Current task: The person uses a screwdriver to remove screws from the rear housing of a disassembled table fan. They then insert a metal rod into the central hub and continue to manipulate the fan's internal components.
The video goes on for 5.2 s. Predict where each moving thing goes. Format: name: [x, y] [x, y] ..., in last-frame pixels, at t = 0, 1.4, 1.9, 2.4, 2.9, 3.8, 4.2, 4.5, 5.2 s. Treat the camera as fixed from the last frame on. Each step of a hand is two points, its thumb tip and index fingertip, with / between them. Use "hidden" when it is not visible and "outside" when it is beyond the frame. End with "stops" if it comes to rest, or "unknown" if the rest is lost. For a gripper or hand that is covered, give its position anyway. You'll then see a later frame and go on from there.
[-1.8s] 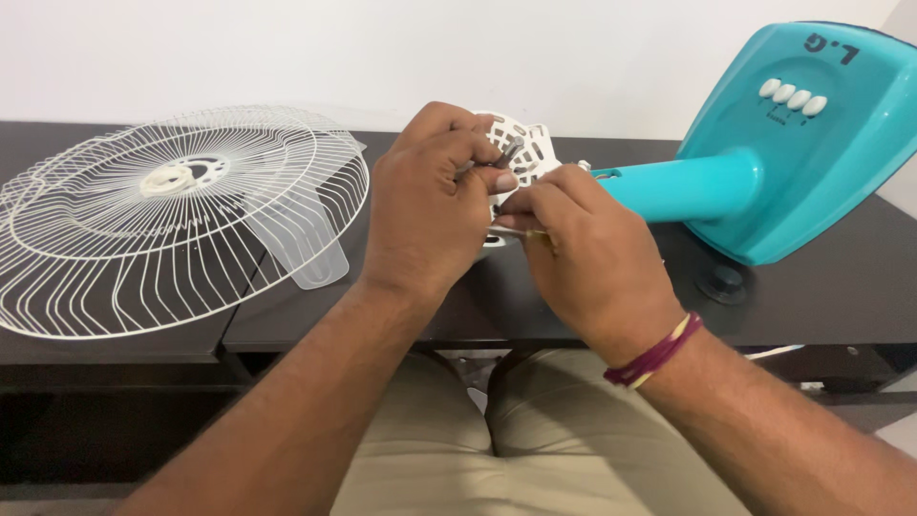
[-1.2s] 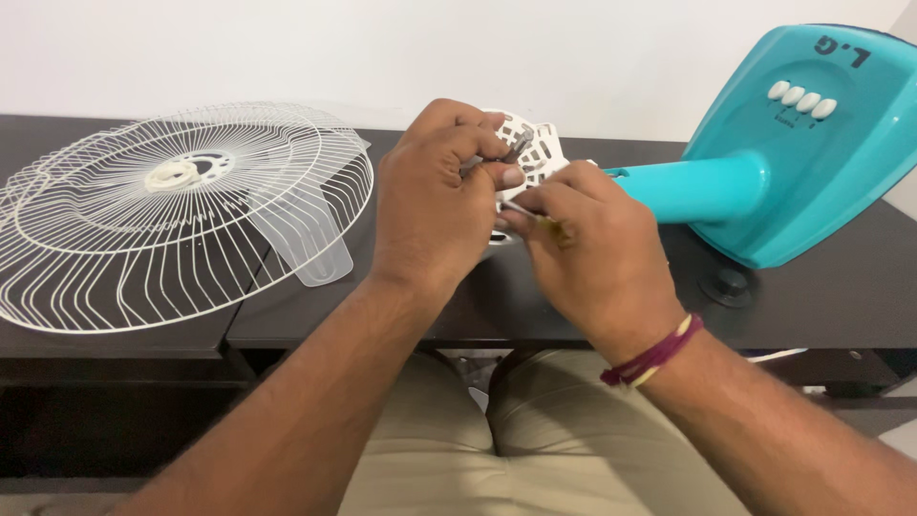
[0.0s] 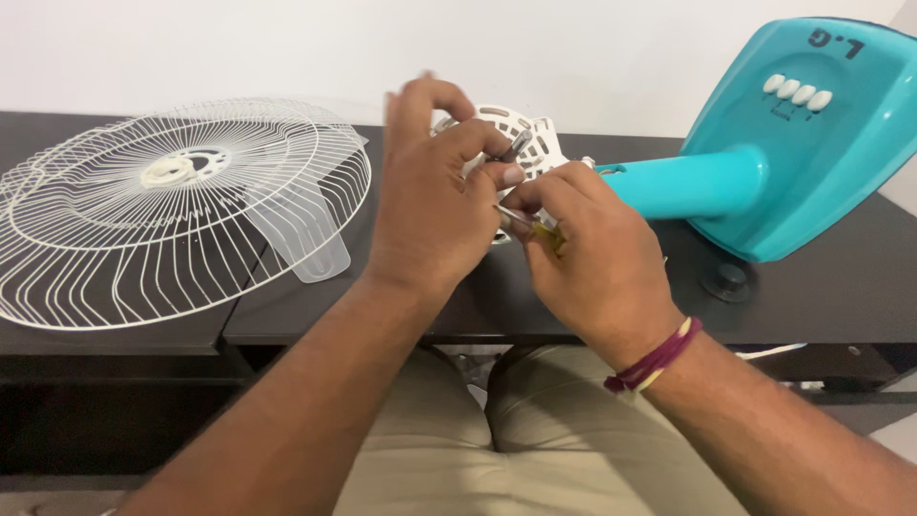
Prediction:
yellow-handled screwdriver: [536, 229] [586, 229] [623, 194] [615, 182] [599, 185] [549, 219] [524, 186] [517, 191] [517, 186]
white perforated motor cover: [504, 175] [523, 178] [533, 177] [529, 178] [518, 182] [510, 176] stops
left hand: [496, 160]/[500, 154] [527, 158]/[523, 154] [528, 158]/[523, 150] [524, 161]/[527, 153] [511, 171]/[510, 163] [503, 158]/[506, 149] [501, 158]/[510, 149] [510, 157]/[510, 151] [511, 158]/[511, 151]
right hand: [521, 226]/[520, 201] [537, 215]/[542, 195] [537, 216]/[590, 182] [530, 206]/[580, 187] [517, 220]/[570, 201] [510, 216]/[523, 207] [508, 214]/[538, 214] [505, 210]/[528, 207] [507, 207]/[530, 203]

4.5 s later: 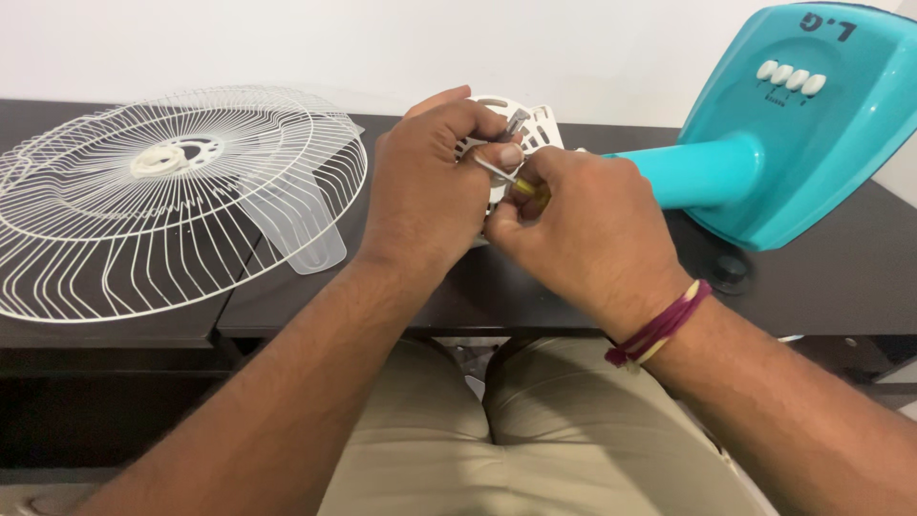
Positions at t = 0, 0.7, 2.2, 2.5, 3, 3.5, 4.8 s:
yellow-handled screwdriver: [517, 182] [516, 178] [620, 165] [596, 173] [570, 191] [579, 201] [539, 185]
right hand: [505, 202]/[528, 198] [507, 198]/[530, 195] [567, 164]/[570, 171] [550, 174]/[559, 180] [537, 185]/[551, 184] [528, 199]/[541, 181] [506, 198]/[514, 180]

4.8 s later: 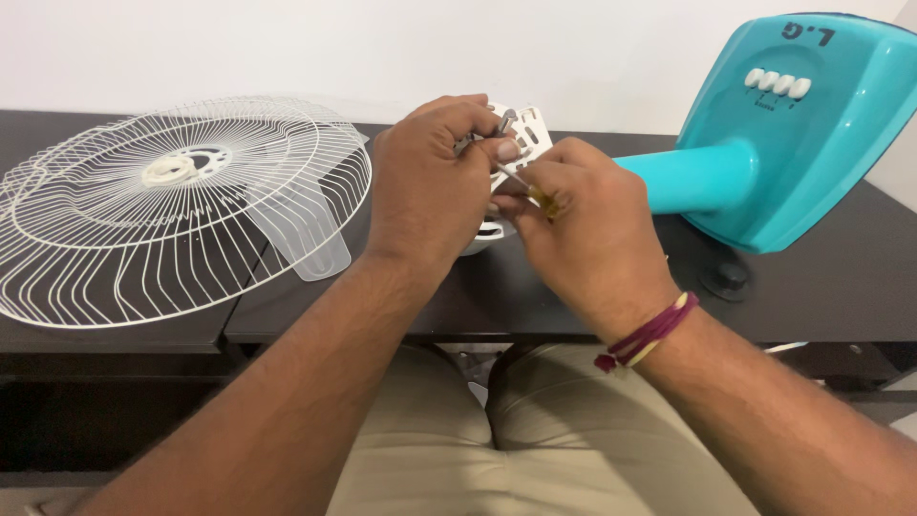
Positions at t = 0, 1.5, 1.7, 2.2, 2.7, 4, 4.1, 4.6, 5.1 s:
yellow-handled screwdriver: [536, 193] [557, 172] [558, 171] [555, 200] [558, 201] [595, 175] [599, 171] [597, 169] [587, 167]
white perforated motor cover: [497, 172] [503, 172] [505, 172] [508, 171] [511, 174] [521, 179] stops
left hand: [499, 147]/[504, 147] [501, 145]/[507, 137] [501, 149]/[510, 137] [504, 147]/[504, 139] [508, 143]/[506, 136] [521, 147]/[519, 142] [521, 149]/[516, 146] [524, 153]/[525, 143] [522, 149]/[518, 148]
right hand: [504, 206]/[512, 188] [495, 207]/[510, 205] [500, 207]/[511, 206] [503, 215]/[512, 192] [520, 214]/[528, 201] [519, 213]/[575, 154] [523, 213]/[578, 155] [518, 217]/[559, 161] [518, 210]/[559, 159]

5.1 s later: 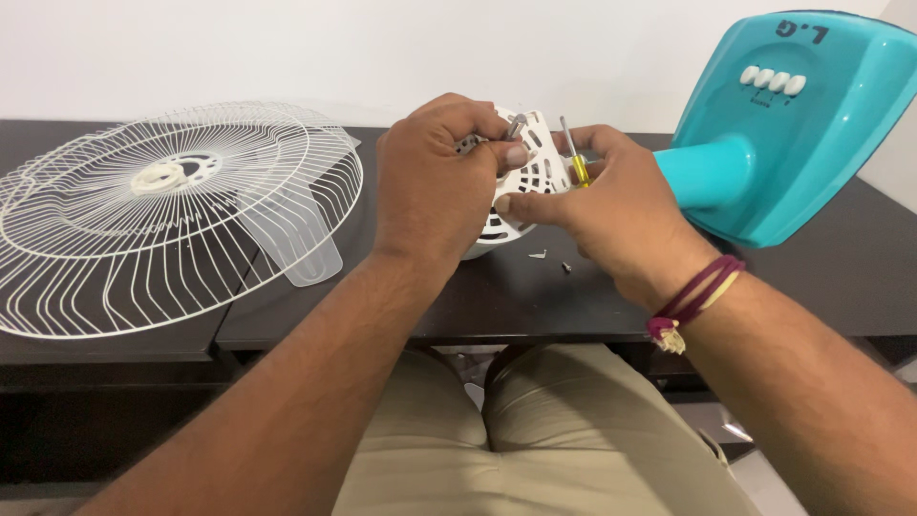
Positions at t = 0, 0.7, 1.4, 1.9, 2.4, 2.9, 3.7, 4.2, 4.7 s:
yellow-handled screwdriver: [577, 165] [578, 160] [573, 173] [571, 180] [568, 190] [576, 184] [569, 170] [602, 173] [621, 115]
teal table fan body with white motor housing: [693, 173] [690, 168] [693, 176] [693, 170] [697, 179] [694, 173] [692, 169] [697, 166] [730, 163]
white perforated motor cover: [510, 176] [514, 171] [514, 177] [511, 174] [506, 175] [504, 171] [499, 167] stops
left hand: [513, 147]/[508, 146] [517, 134]/[512, 134] [509, 142]/[510, 140] [479, 142]/[502, 142] [490, 147]/[501, 147] [500, 124]/[505, 124] [500, 120]/[504, 125] [496, 115]/[500, 120] [493, 116]/[500, 122]
right hand: [509, 208]/[550, 157] [511, 201]/[547, 158] [506, 207]/[550, 165] [504, 209]/[540, 179] [495, 206]/[537, 185] [523, 202]/[566, 170] [564, 174]/[556, 186] [582, 205]/[572, 150] [581, 131]/[576, 140]

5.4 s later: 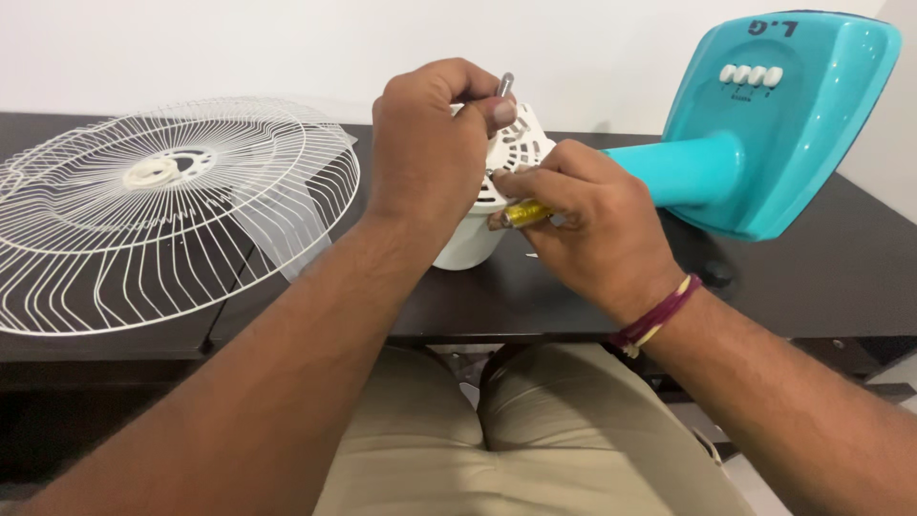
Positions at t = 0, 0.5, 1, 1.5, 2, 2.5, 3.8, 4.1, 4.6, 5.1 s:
yellow-handled screwdriver: [529, 214] [532, 221] [535, 219] [536, 163] [564, 184] [576, 164] [583, 140] [562, 139] [574, 145] [571, 146]
left hand: [505, 100]/[510, 104] [498, 93]/[505, 101] [498, 94]/[505, 101] [498, 95]/[505, 104] [510, 98]/[514, 104] [511, 102]/[522, 103] [524, 108]/[526, 109] [525, 104]/[530, 109] [513, 107]/[521, 104] [517, 107]/[526, 107]
right hand: [509, 221]/[499, 183] [523, 232]/[490, 178] [506, 216]/[495, 173] [514, 173]/[514, 157] [509, 182]/[521, 168] [513, 185]/[516, 185] [519, 191]/[526, 186] [527, 192]/[547, 190] [517, 187]/[517, 177] [509, 195]/[536, 193]

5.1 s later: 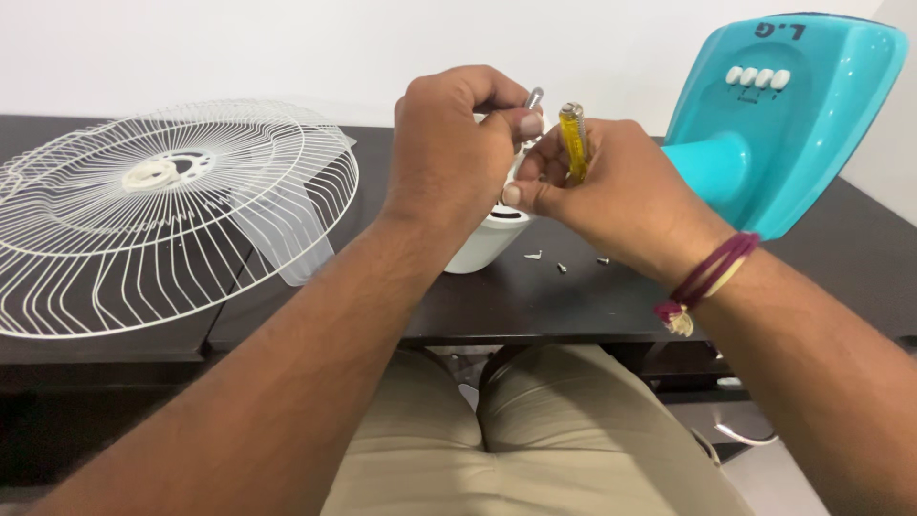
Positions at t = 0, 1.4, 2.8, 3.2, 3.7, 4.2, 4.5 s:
yellow-handled screwdriver: [575, 149] [636, 124] [567, 206] [571, 214] [570, 221] [587, 205] [582, 219]
teal table fan body with white motor housing: [693, 168] [760, 155] [686, 163] stops
white perforated motor cover: [514, 162] [519, 159] [527, 158] [532, 163] stops
right hand: [513, 198]/[539, 196] [624, 86]/[596, 90] [542, 220]/[523, 175] [557, 224]/[529, 184] [565, 230]/[532, 191] [559, 219]/[548, 169] [537, 221]/[541, 183]

